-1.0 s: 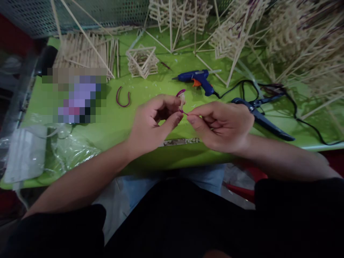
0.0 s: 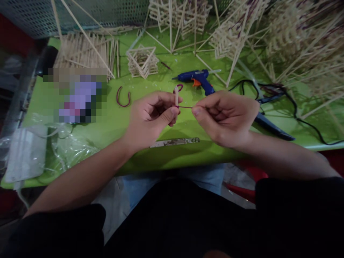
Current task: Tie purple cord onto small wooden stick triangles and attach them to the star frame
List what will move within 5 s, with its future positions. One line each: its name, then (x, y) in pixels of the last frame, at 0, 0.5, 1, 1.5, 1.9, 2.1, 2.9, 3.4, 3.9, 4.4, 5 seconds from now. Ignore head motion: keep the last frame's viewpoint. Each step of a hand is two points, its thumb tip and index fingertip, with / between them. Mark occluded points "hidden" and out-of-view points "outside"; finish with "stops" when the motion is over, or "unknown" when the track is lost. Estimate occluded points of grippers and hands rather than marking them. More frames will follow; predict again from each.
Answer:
small wooden stick triangle: (177, 99) (178, 99) (179, 106) (182, 106) (180, 105) (180, 106) (183, 108) (181, 106) (182, 106) (186, 114) (182, 102)
purple cord: (186, 108) (186, 105) (181, 115) (183, 115) (182, 113) (183, 113) (184, 119) (185, 116) (184, 116) (189, 125) (184, 116)
left hand: (187, 112)/(181, 106) (186, 113)/(181, 106) (190, 117)/(175, 113) (191, 121)/(181, 113) (191, 119)/(179, 113) (190, 117)/(178, 113) (192, 122)/(181, 114) (189, 117)/(179, 115) (191, 120)/(179, 110) (191, 124)/(173, 114) (176, 102)/(170, 105)
right hand: (191, 109)/(193, 117) (187, 108)/(196, 114) (179, 123)/(182, 118) (180, 118)/(187, 119) (181, 115)/(185, 119) (183, 115)/(184, 119) (183, 122)/(185, 127) (184, 119)/(187, 124) (188, 115)/(187, 116) (188, 107)/(182, 107) (199, 86)/(192, 85)

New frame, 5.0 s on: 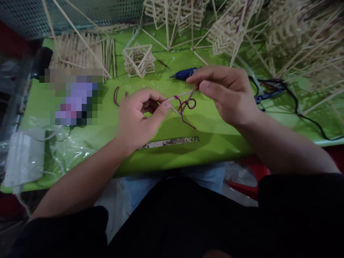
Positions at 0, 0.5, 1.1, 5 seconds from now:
small wooden stick triangle: (180, 101) (179, 93) (161, 80) (159, 88)
purple cord: (182, 115) (179, 109) (166, 99) (162, 104)
blue hot glue gun: (189, 74) (189, 74) (231, 29) (212, 84)
left hand: (173, 102)/(168, 105) (171, 99)/(166, 101) (153, 77)/(149, 89) (157, 84)/(152, 90)
right hand: (197, 84)/(190, 84) (193, 83)/(207, 81) (214, 54)/(219, 58) (195, 98)/(194, 108)

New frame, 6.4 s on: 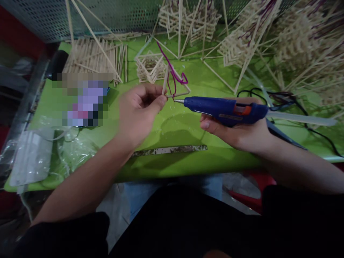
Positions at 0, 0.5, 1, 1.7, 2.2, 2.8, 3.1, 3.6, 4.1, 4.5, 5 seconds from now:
small wooden stick triangle: (174, 84) (178, 86) (180, 88) (183, 90) (181, 87) (181, 87) (181, 88) (172, 79) (166, 79) (177, 85) (187, 91)
purple cord: (168, 63) (179, 57) (185, 57) (190, 59) (185, 55) (183, 56) (183, 56) (167, 48) (169, 98) (180, 105) (184, 114)
blue hot glue gun: (226, 110) hidden hidden (227, 109) (226, 110) (225, 112) (225, 111) (219, 112) (215, 84) (215, 89) (215, 89)
left hand: (167, 94)/(164, 93) (172, 97)/(166, 95) (169, 99)/(166, 96) (171, 102)/(167, 98) (172, 99)/(167, 96) (173, 96)/(169, 97) (174, 96)/(167, 96) (172, 92)/(163, 90) (162, 83)/(150, 83) (165, 83)/(161, 89) (177, 90)/(173, 96)

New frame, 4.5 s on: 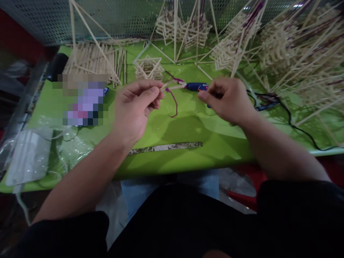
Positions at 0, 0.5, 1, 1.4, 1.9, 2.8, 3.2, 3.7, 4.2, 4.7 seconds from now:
small wooden stick triangle: (173, 85) (182, 91) (188, 98) (194, 103) (188, 103) (193, 115) (193, 117) (193, 118) (192, 108) (185, 92)
purple cord: (176, 103) (180, 112) (188, 109) (188, 112) (193, 111) (200, 106) (203, 106) (198, 112) (189, 118) (186, 105)
left hand: (163, 83)/(159, 89) (173, 89)/(169, 96) (182, 97)/(177, 101) (182, 105)/(181, 106) (179, 108)/(179, 108) (182, 118)/(185, 118) (182, 119)/(186, 119) (184, 119)/(186, 121) (182, 111)/(182, 109) (174, 94)/(173, 98)
right hand: (193, 98)/(207, 101) (176, 139)/(177, 132) (188, 113)/(189, 104) (189, 111)/(188, 113) (196, 120)/(199, 122) (207, 102)/(196, 98) (213, 97)/(206, 95) (200, 108)/(195, 110) (211, 86)/(209, 88) (182, 120)/(181, 119)

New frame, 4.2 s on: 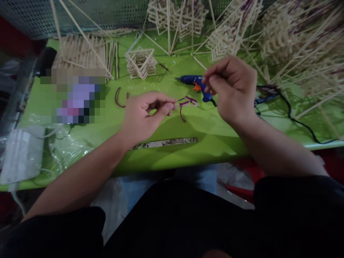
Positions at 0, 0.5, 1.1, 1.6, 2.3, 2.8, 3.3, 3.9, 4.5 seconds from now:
small wooden stick triangle: (184, 102) (176, 85) (172, 86) (176, 102) (192, 133) (191, 119) (176, 96) (179, 97) (181, 100)
purple cord: (181, 113) (177, 99) (173, 102) (180, 116) (201, 109) (189, 106) (177, 98) (175, 107) (176, 105)
left hand: (174, 105)/(175, 103) (163, 87)/(164, 92) (157, 83)/(159, 93) (169, 98)/(166, 104) (182, 127)/(184, 128) (176, 113)/(178, 115) (162, 85)/(161, 98) (167, 91)/(166, 104) (176, 98)/(169, 106)
right hand: (204, 78)/(202, 80) (172, 115)/(174, 114) (173, 120)/(184, 127) (178, 139)/(195, 140) (206, 83)/(208, 101) (193, 104)/(198, 110) (180, 109)/(185, 113) (185, 105)/(178, 103) (178, 106)/(178, 105)

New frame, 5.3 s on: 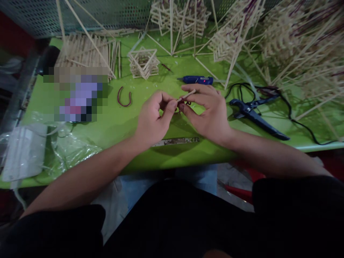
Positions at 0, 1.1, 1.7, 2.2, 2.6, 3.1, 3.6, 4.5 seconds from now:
small wooden stick triangle: (185, 99) (172, 90) (167, 92) (177, 109) (180, 115) (177, 101) (180, 103) (183, 108)
purple cord: (180, 105) (177, 103) (180, 116) (205, 98) (205, 90) (183, 120) (183, 111) (183, 109)
left hand: (178, 100)/(175, 106) (162, 88)/(159, 96) (161, 89)/(158, 95) (171, 104)/(169, 105) (177, 108)/(171, 109) (171, 93)/(164, 102) (176, 97)/(167, 103) (178, 101)/(173, 109)
right hand: (181, 104)/(179, 104) (184, 118)/(189, 122) (188, 141)/(201, 145) (227, 93)/(226, 109) (238, 70)/(237, 93) (202, 145)/(208, 147) (190, 126)/(191, 129) (176, 120)/(194, 120)

